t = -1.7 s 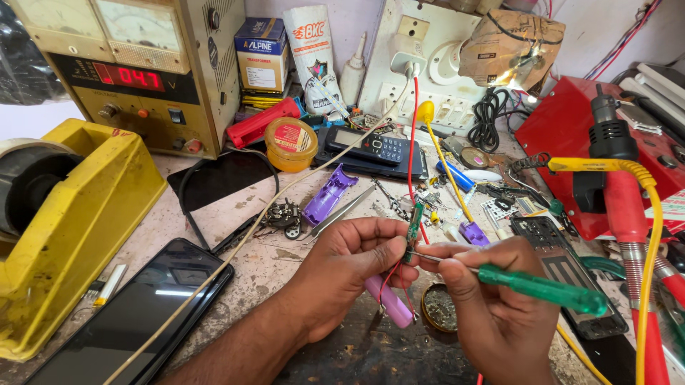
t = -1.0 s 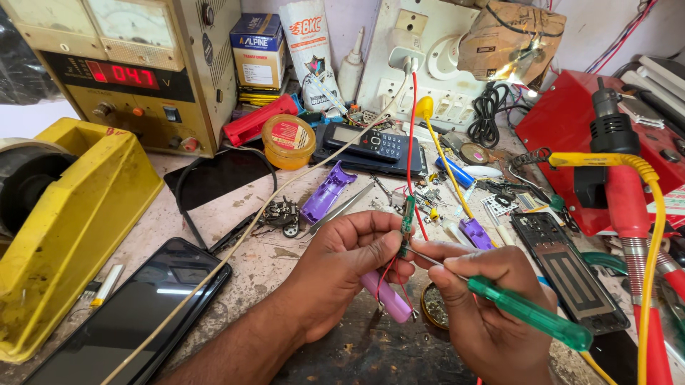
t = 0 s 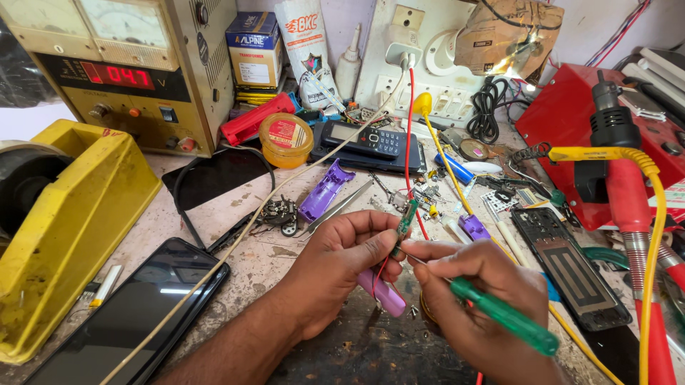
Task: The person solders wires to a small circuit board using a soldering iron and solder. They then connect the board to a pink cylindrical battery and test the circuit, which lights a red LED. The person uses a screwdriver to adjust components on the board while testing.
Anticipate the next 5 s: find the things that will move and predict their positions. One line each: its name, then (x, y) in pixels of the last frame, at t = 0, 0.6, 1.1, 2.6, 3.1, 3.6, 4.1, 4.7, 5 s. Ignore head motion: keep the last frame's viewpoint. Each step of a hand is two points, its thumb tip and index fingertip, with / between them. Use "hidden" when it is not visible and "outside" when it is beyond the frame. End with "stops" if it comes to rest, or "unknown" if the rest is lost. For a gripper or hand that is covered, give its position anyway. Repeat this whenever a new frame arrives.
green-handled screwdriver: (487, 305) (491, 308) (500, 299) (490, 287) (487, 291) (468, 295) (498, 289) (501, 283) (489, 299)
right hand: (424, 272)/(439, 268) (428, 280)/(437, 275) (435, 272)/(448, 265) (426, 268)/(443, 263) (422, 263)/(438, 263) (417, 264)/(431, 261) (434, 265)/(449, 259) (437, 266)/(448, 259) (425, 272)/(441, 268)

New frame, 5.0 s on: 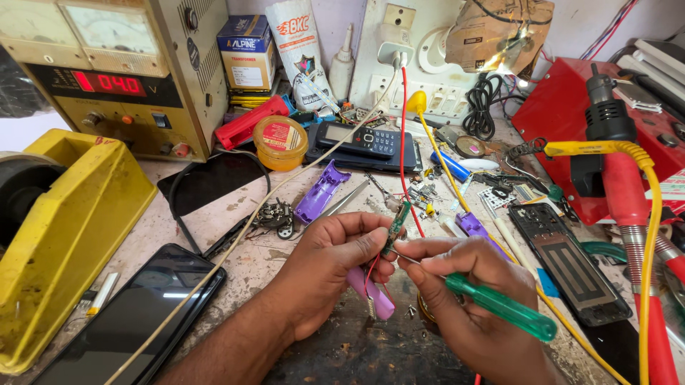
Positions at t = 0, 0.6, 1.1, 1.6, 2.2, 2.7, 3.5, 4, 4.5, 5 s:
green-handled screwdriver: (482, 296) (476, 300) (487, 294) (481, 296) (487, 279) (497, 275) (500, 273) (479, 294) (478, 291) (523, 256)
thin LED strip: (371, 307) (372, 306) (368, 305) (372, 305) (374, 303) (376, 304) (371, 305) (377, 303) (376, 303) (358, 308)
right hand: (418, 271)/(433, 266) (413, 270)/(423, 268) (418, 269)/(434, 266) (416, 268)/(433, 265) (423, 264)/(438, 256) (427, 264)/(444, 255) (431, 264)/(447, 256) (413, 263)/(432, 260) (413, 268)/(421, 264) (444, 260)/(456, 249)

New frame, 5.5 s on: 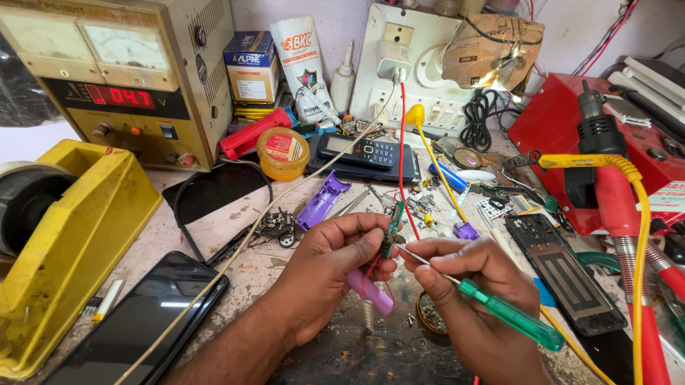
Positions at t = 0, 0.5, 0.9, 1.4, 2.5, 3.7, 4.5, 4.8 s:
green-handled screwdriver: (492, 304) (493, 307) (540, 195) (502, 220) stops
small green circuit board: (392, 230) (392, 234) (377, 223) (382, 224) (390, 228) (396, 234) (395, 236) (398, 242)
pink cylindrical battery: (369, 291) (373, 295) (360, 283) (360, 282) (371, 289) (377, 294) (383, 294) (384, 305)
thin LED strip: (367, 314) (362, 312) (369, 302) (370, 300) (381, 313) (390, 315) (395, 313) (395, 322)
red charging cable: (404, 200) (404, 200) (404, 200) (404, 200) (406, 216) (414, 221) (409, 215) (412, 221)
left hand: (377, 233)/(391, 228) (379, 234)/(402, 232) (368, 227)/(378, 217) (372, 229)/(382, 220) (380, 242)/(385, 223) (387, 251)/(395, 234) (384, 241)/(395, 239) (387, 243)/(397, 246)
right hand: (427, 272)/(439, 266) (424, 275)/(440, 268) (514, 229)/(518, 225) (447, 253)/(455, 243) (419, 255)/(408, 236) (421, 258)/(413, 237) (414, 254)/(410, 236) (416, 270)/(413, 245)

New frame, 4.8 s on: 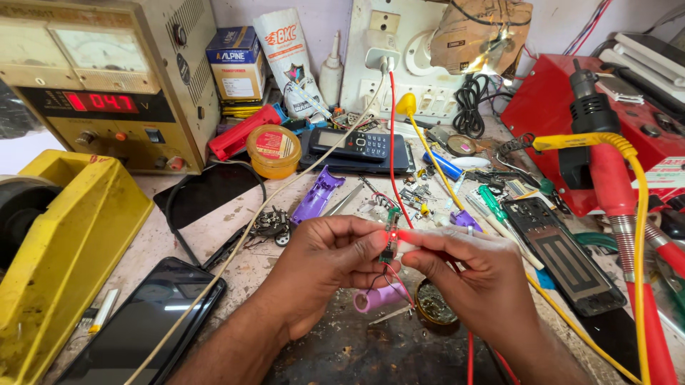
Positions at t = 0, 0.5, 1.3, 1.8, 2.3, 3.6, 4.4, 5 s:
small green circuit board: (391, 234) (387, 238) (397, 239) (391, 244) (406, 242) (387, 269) (375, 274) (385, 263)
pink cylindrical battery: (380, 297) (375, 299) (379, 302) (381, 303) (376, 295) (367, 293) (360, 295) (370, 296)
thin LED strip: (392, 314) (391, 312) (407, 308) (405, 306) (407, 308) (356, 335) stops
left hand: (379, 235)/(390, 238) (377, 241)/(386, 246) (387, 246)/(393, 239) (386, 251)/(391, 223) (393, 271)/(397, 239) (363, 229)/(348, 190) (367, 231)/(351, 191) (370, 257)/(362, 182)
right hand: (410, 261)/(406, 236) (404, 263)/(403, 242) (407, 258)/(405, 239) (411, 256)/(403, 236) (412, 257)/(415, 239) (388, 279)/(391, 259) (375, 287)/(378, 258) (387, 272)/(392, 250)

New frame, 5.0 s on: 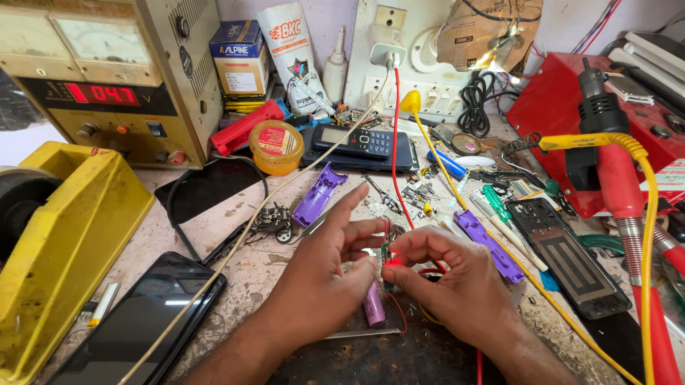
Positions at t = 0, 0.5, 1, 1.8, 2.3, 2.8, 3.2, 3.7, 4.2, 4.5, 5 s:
small green circuit board: (387, 264) (377, 277) (382, 267) (389, 259) (390, 260) (388, 255) (390, 251) stops
thin LED strip: (362, 333) (362, 333) (362, 333) (356, 323) (356, 324) (352, 322) (354, 315) (364, 314) stops
left hand: (373, 257)/(366, 181) (371, 238)/(371, 217) (363, 231)/(356, 203) (380, 250)/(389, 236) (383, 247)/(391, 236) (381, 244)/(392, 232) (390, 255)/(398, 237) (383, 260)/(395, 243) (389, 260)/(394, 251) (389, 255)/(392, 239) (389, 256)/(399, 236)
right hand: (390, 273)/(395, 251) (379, 293)/(378, 266) (384, 280)/(387, 252) (400, 261)/(398, 248) (400, 257)/(398, 246) (395, 258)/(397, 238) (402, 250)/(398, 232) (404, 247)/(406, 232) (402, 245)/(403, 235) (399, 253)/(401, 237) (407, 246)/(409, 232)

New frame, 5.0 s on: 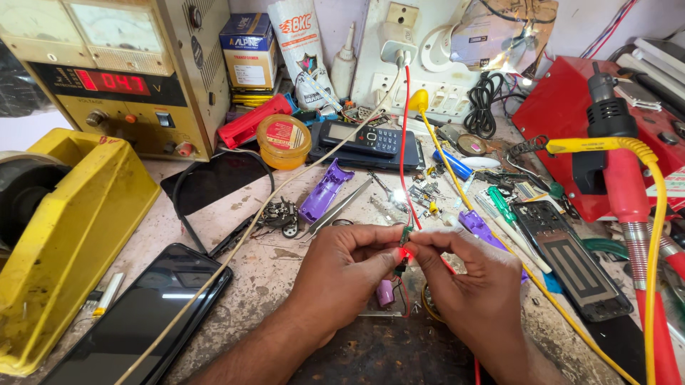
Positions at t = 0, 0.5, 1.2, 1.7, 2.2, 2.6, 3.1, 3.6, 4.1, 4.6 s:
pink cylindrical battery: (384, 291) (386, 290) (385, 293) (384, 293) (387, 291) (388, 292) (389, 292) (390, 293) (390, 274) (390, 274)
left hand: (401, 256)/(411, 237) (402, 255)/(411, 239) (404, 257)/(411, 241) (403, 255)/(410, 241) (404, 257)/(413, 241) (405, 257)/(415, 243) (403, 255)/(413, 236) (409, 261)/(414, 234) (354, 319)/(383, 285) (338, 307)/(350, 301)

